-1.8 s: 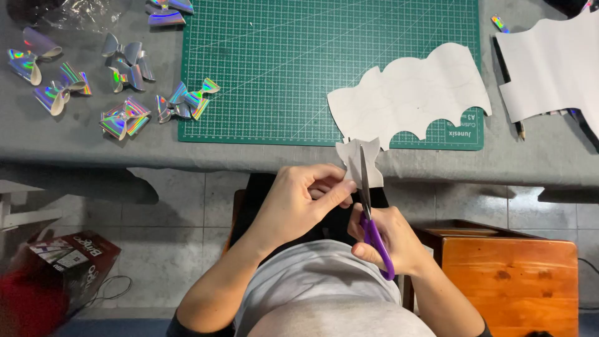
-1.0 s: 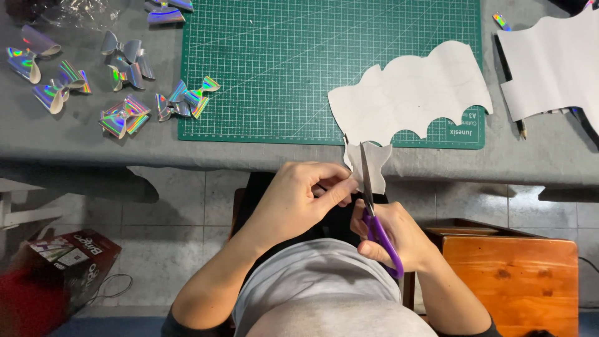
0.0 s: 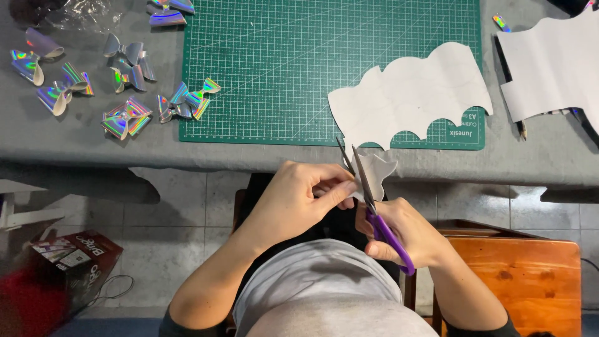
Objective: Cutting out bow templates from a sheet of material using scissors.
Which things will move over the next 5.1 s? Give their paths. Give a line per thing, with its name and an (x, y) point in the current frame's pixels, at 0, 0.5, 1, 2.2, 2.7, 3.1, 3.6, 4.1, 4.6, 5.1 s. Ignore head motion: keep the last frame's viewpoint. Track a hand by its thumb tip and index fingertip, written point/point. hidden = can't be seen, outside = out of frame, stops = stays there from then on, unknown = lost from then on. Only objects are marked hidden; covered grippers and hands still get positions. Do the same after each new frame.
purple-handled scissors: (372, 209) (374, 210) (371, 210) (361, 207) (364, 206) (366, 202) (363, 204) (364, 200) stops
left hand: (354, 186)/(356, 187) (352, 189)/(356, 190) (348, 180)/(350, 177) (350, 171)/(346, 166) (354, 173)/(355, 169) (356, 175)/(359, 170) (353, 176)/(356, 172) (354, 174)/(356, 169) (350, 173)/(352, 169) (343, 169)/(346, 167)
right hand: (370, 256)/(379, 233) (367, 255)/(386, 237) (358, 251)/(379, 235) (340, 245)/(359, 230) (346, 243)/(361, 226) (350, 247)/(353, 228) (347, 245)/(358, 229) (348, 242)/(353, 229) (350, 239)/(354, 223) (348, 235)/(361, 225)

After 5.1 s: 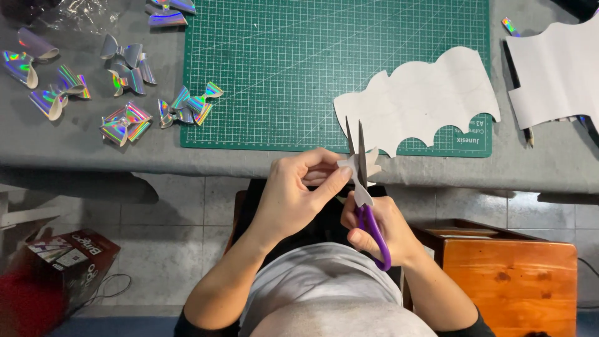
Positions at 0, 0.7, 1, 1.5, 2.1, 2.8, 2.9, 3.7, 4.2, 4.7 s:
purple-handled scissors: (363, 198) (359, 192) (359, 192) (351, 180) (410, 171) (447, 182) (449, 183) (436, 188) (433, 187) (414, 161)
small white bow cutout: (357, 183) (340, 175) (334, 171) (323, 162) (292, 10) outside stops
small white piece of bow material: hidden (367, 169) (362, 168) (351, 159) (339, 143) (339, 143) (339, 143) (344, 151) (340, 145) (377, 158)
left hand: (346, 171)/(348, 169) (339, 168)/(343, 165) (336, 166)/(336, 163) (327, 155)/(323, 155) (279, 14)/(283, 17) outside (322, 37)/(301, 34) (340, 146)/(337, 127) (326, 142)/(329, 127) (367, 162)/(368, 155)
right hand: (350, 239)/(362, 227) (353, 233)/(360, 221) (350, 225)/(361, 220) (340, 206)/(352, 214) (392, 197)/(395, 204) (426, 206)/(423, 212) (428, 205)/(425, 212) (407, 209)/(413, 213) (406, 210)/(412, 215) (372, 180)/(377, 174)

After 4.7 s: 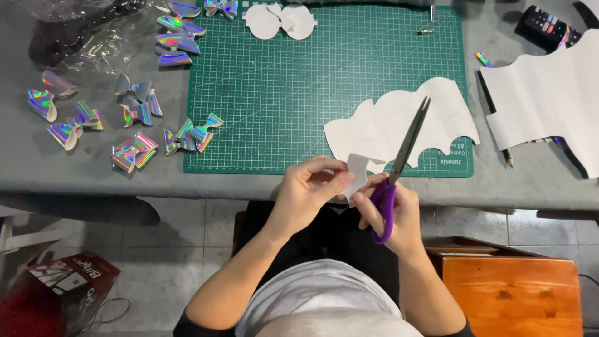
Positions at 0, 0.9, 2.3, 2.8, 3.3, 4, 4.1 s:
purple-handled scissors: (393, 178) (347, 227) (351, 221) (353, 222) (358, 224) stops
small white piece of bow material: (358, 175) (339, 167) (342, 169) (343, 172) (345, 175) (347, 181) (347, 182)
left hand: (349, 179)/(351, 173) (337, 184)/(339, 183) (340, 190)/(341, 193) (340, 193)/(341, 194) (339, 193)/(343, 195) (339, 199)/(341, 199) (338, 200)/(341, 198)
right hand: (356, 196)/(361, 190) (332, 260)/(336, 241) (335, 256)/(344, 242) (340, 258)/(353, 242) (346, 263)/(358, 245) (353, 265)/(365, 247) (353, 266)/(366, 248)

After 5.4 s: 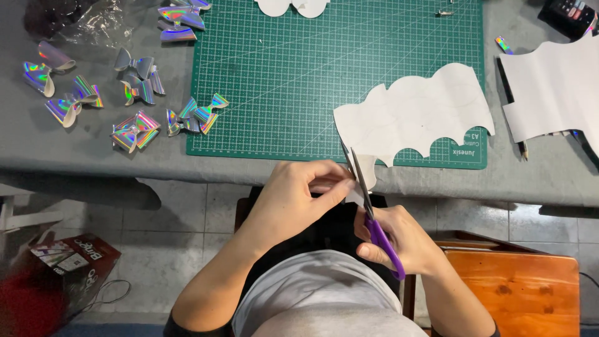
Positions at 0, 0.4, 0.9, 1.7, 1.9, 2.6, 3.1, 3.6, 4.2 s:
small white piece of bow material: (361, 179) (358, 181) (357, 182) (360, 185) (362, 187) (363, 186) (361, 188) (359, 190) (356, 200)
right hand: (358, 255)/(374, 239) (344, 251)/(358, 234) (339, 249)/(358, 236) (343, 251)/(357, 239) (347, 252)/(357, 236) (347, 251)/(345, 233) (349, 251)/(348, 236) (351, 248)/(355, 235) (356, 254)/(361, 239)

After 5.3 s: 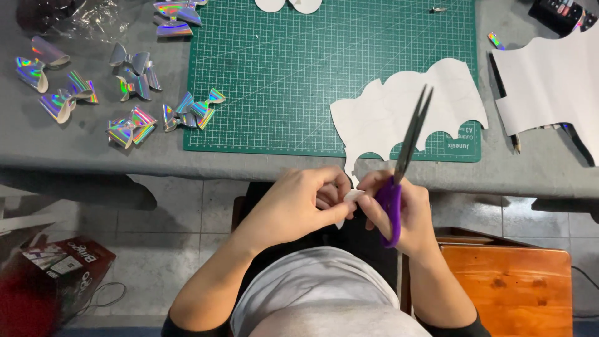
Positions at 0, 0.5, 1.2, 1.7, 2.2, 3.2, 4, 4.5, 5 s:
purple-handled scissors: (398, 178) (410, 172) (366, 211) (369, 213) (370, 215) (367, 215) (360, 214) (358, 217) (344, 236)
small white piece of bow material: (348, 203) (343, 182) (339, 177) (339, 179) (341, 180) (337, 185) (344, 193) (343, 193) (326, 214)
left hand: (352, 208)/(344, 201) (351, 181)/(356, 178) (346, 179)/(345, 180) (349, 182)/(348, 181) (350, 183)/(350, 184) (348, 180)/(349, 178) (349, 188)/(351, 186) (345, 188)/(347, 188) (330, 210)/(332, 207)
right hand: (362, 195)/(363, 189) (367, 187)/(372, 191) (361, 256)/(361, 229) (360, 257)/(366, 233) (359, 258)/(371, 238) (354, 257)/(366, 237) (339, 254)/(348, 237) (335, 252)/(352, 241) (321, 266)/(340, 259)

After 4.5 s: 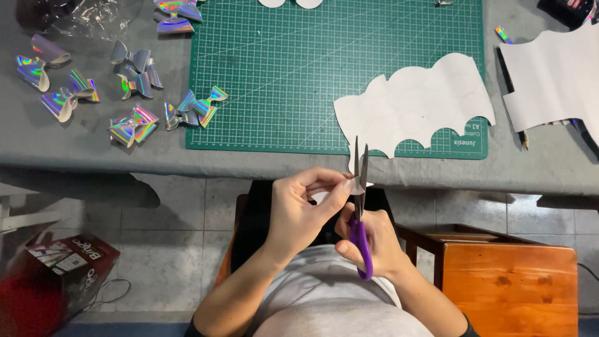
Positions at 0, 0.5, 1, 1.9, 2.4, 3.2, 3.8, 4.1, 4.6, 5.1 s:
purple-handled scissors: (359, 213) (345, 232) (366, 229) (388, 211) (362, 205) (362, 197) (359, 198) (359, 198) (347, 189) (384, 185)
small white piece of bow material: (344, 189) (327, 210) (314, 190) (336, 166) (343, 175) (350, 170) (351, 168) (351, 167) (336, 155) (314, 104)
left hand: (346, 183)/(349, 184) (331, 206)/(333, 203) (314, 188)/(317, 182) (331, 173)/(333, 136) (339, 182)/(329, 132) (336, 179)/(328, 144) (336, 171)/(342, 170) (337, 170)/(340, 171) (324, 160)/(326, 162) (316, 112)/(310, 104)
right hand: (336, 249)/(354, 238) (322, 263)/(342, 255) (342, 256)/(355, 250) (385, 249)/(389, 235) (360, 246)/(370, 226) (353, 237)/(366, 218) (347, 237)/(360, 216) (346, 237)/(361, 217) (331, 218)/(353, 216) (365, 210)/(377, 213)

